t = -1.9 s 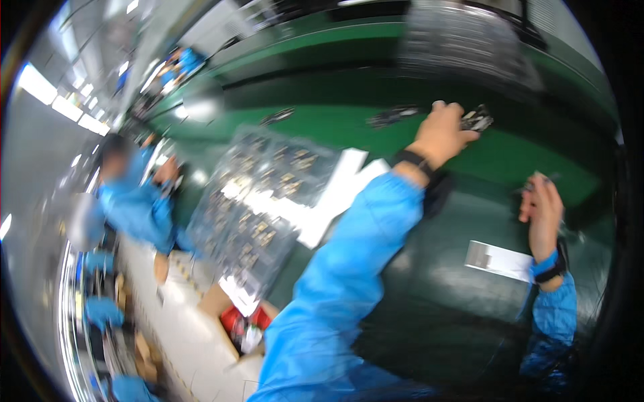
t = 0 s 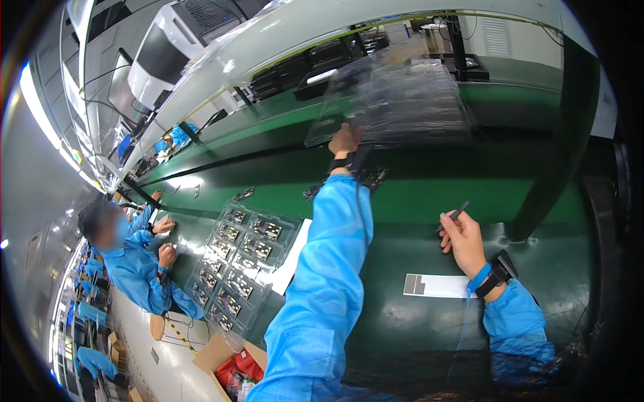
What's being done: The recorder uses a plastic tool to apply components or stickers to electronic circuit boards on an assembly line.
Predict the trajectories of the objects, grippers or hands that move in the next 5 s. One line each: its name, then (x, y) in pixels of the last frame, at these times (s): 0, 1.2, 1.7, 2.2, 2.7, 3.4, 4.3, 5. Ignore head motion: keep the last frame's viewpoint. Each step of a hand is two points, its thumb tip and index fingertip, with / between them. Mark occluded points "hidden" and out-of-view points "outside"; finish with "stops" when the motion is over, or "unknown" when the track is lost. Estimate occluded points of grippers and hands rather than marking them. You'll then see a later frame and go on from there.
black tweezers: (454, 215) (475, 202) (478, 203) (473, 206) (470, 209) (454, 222) (470, 240) (481, 234)
black circuit board: (220, 319) (226, 326) (228, 304) (230, 304) (247, 284) (237, 274) (411, 287) (426, 242)
black circuit board: (229, 301) (229, 301) (229, 301) (237, 304) (253, 285) (238, 276) (424, 265) (424, 265)
black circuit board: (240, 283) (240, 283) (240, 283) (240, 283) (256, 286) (240, 279) (423, 288) (423, 288)
empty clear plastic tray: (370, 100) (400, 119) stops
left hand: (352, 127)/(345, 129) (239, 325)/(219, 303) (231, 290)/(221, 291) (230, 292)/(225, 287) (245, 284)/(230, 265) (228, 276)/(227, 266) (396, 274)/(398, 264) (419, 254)/(426, 233)
right hand: (443, 217)/(441, 222) (476, 199)/(470, 197) (476, 199)/(471, 201) (470, 204)/(465, 206) (465, 208)/(461, 210) (451, 216)/(450, 220) (462, 242)/(456, 236) (478, 234)/(471, 227)

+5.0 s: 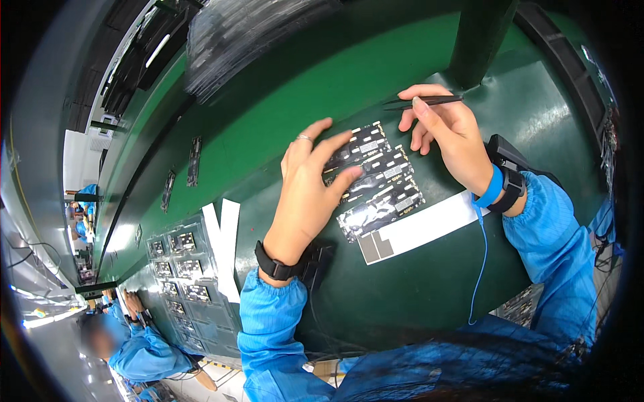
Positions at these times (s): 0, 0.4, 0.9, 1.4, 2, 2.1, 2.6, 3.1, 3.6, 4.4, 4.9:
black tweezers: (423, 102) (426, 100) (421, 185) (420, 201) (405, 149) (404, 150) (403, 149) (400, 150) (403, 152) (412, 161) (410, 155)
white sticker backing strip: (423, 225) (423, 225) (428, 236) (430, 238) (420, 217) (424, 223) (431, 240) stops
left hand: (351, 167)/(344, 136) (355, 177)/(362, 141) (440, 307)/(439, 256) (439, 298)/(444, 258) (441, 282)/(437, 241) (438, 280)/(434, 246) (443, 275)/(430, 232) (442, 275)/(425, 228) (435, 260)/(413, 214) (444, 283)/(423, 233) (446, 279)/(424, 228)
right hand: (419, 104)/(401, 98) (419, 103)/(401, 99) (403, 206)/(395, 193) (414, 224)/(410, 211) (399, 160)/(397, 159) (399, 161)/(397, 159) (397, 164)/(394, 158) (394, 164)/(392, 159) (403, 174)/(394, 161) (406, 175)/(402, 169) (405, 164)/(403, 162)

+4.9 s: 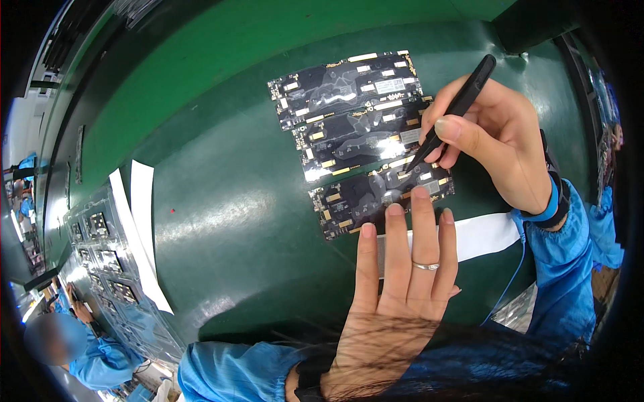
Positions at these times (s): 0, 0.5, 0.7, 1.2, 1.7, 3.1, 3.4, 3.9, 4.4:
black tweezers: (452, 113) (449, 114) (450, 115) (462, 135) (452, 125) (450, 120) (449, 122) (464, 168) (451, 210)
white sticker backing strip: (458, 238) (458, 238) (458, 238) (458, 238) (458, 238) (458, 238) (458, 238) (458, 238) (426, 242)
black circuit board: (381, 197) (381, 195) (381, 195) (377, 200) (375, 199) (375, 198) (374, 198) (362, 207) (362, 207)
left hand: (451, 284)/(439, 219) (448, 284)/(433, 219) (446, 263)/(429, 203) (459, 302)/(445, 238) (444, 291)/(424, 225) (433, 288)/(428, 217) (456, 273)/(425, 207) (444, 312)/(433, 262) (445, 315)/(441, 271)
right hand: (446, 124)/(432, 120) (441, 125)/(430, 122) (444, 132)/(433, 121) (453, 152)/(436, 138) (445, 136)/(431, 128) (444, 127)/(429, 125) (442, 130)/(429, 126) (455, 193)/(445, 172) (434, 238)/(432, 221)

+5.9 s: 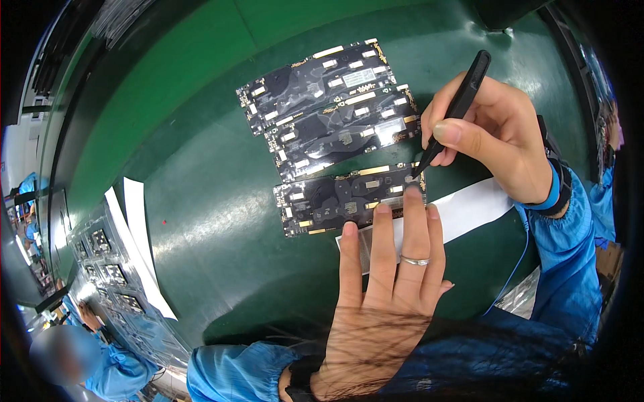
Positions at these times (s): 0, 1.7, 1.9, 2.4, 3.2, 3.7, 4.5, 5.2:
black tweezers: (453, 113) (439, 196) (454, 167) (458, 127) (455, 122) (455, 124) (451, 125) (470, 88)
white sticker backing strip: (441, 221) (421, 231) (425, 227) (435, 227) stops
left hand: (442, 280)/(425, 216) (451, 308)/(444, 260) (452, 306)/(446, 258) (443, 281)/(435, 227) (449, 279)/(435, 216) (445, 277)/(427, 219) (439, 275)/(422, 227) (337, 236)/(322, 185)
right hand: (443, 128)/(434, 123) (429, 224)/(420, 214) (446, 187)/(438, 182) (450, 132)/(444, 137) (447, 134)/(437, 139) (450, 134)/(440, 137) (444, 136)/(433, 139) (469, 83)/(448, 84)

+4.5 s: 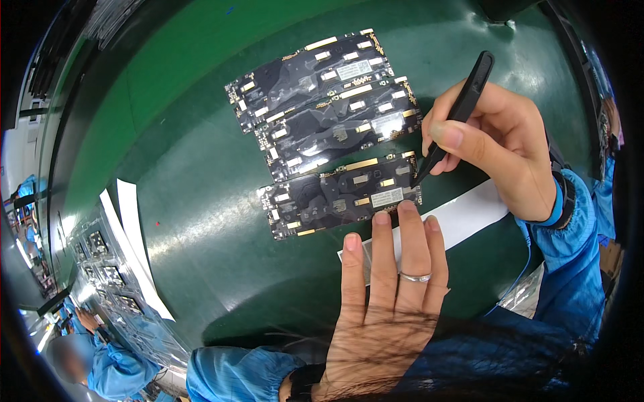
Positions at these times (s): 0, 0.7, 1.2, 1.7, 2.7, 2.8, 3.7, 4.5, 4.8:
black tweezers: (454, 118) (474, 78) (484, 73) (440, 176) (457, 128) (462, 104) (394, 36) (389, 35) (417, 40)
white sticker backing strip: (436, 225) (436, 225) (436, 225) (431, 193) (428, 185) (429, 185) (422, 166) stops
black circuit board: (339, 196) (349, 197) outside (139, 53) stops
left hand: (441, 276)/(423, 226) (332, 236)/(314, 183) (293, 91)/outside (445, 294)/(450, 240) (446, 273)/(437, 237) (451, 277)/(441, 238) (433, 232)/(399, 151) (400, 218)/(378, 120) (446, 267)/(419, 173)
right hand: (447, 129)/(435, 133) (473, 73)/(450, 74) (487, 58)/(461, 64) (433, 204)/(421, 185) (447, 146)/(432, 142) (455, 109)/(439, 109) (380, 38)/(374, 47) (375, 30)/(378, 48) (408, 48)/(396, 58)

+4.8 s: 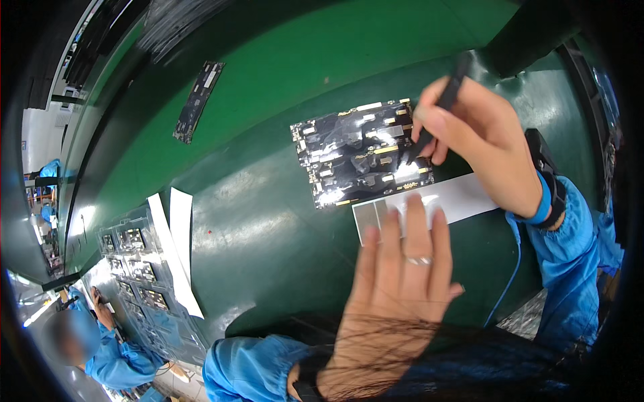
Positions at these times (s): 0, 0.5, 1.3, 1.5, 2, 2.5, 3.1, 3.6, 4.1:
black tweezers: (439, 109) (442, 181) (453, 97) (451, 95) (446, 94) (457, 91) (458, 114) (455, 110) (472, 83)
white sticker backing strip: (431, 206) (426, 212) (447, 195) stops
black circuit board: (369, 174) (369, 174) (369, 174) (371, 173) (370, 171) (373, 173) (372, 173) (373, 171) (380, 186)
left hand: (450, 288)/(432, 211) (447, 291)/(444, 240) (457, 267)/(441, 198) (451, 260)/(435, 186) (447, 260)/(433, 187) (449, 262)/(434, 190) (446, 270)/(424, 204) (453, 271)/(431, 196) (369, 224)/(352, 172)
right hand: (431, 117)/(422, 121) (431, 202)/(425, 189) (450, 96)/(437, 100) (447, 96)/(432, 100) (441, 96)/(429, 100) (452, 91)/(438, 96) (453, 114)/(446, 124) (452, 115)/(442, 124) (470, 75)/(452, 81)

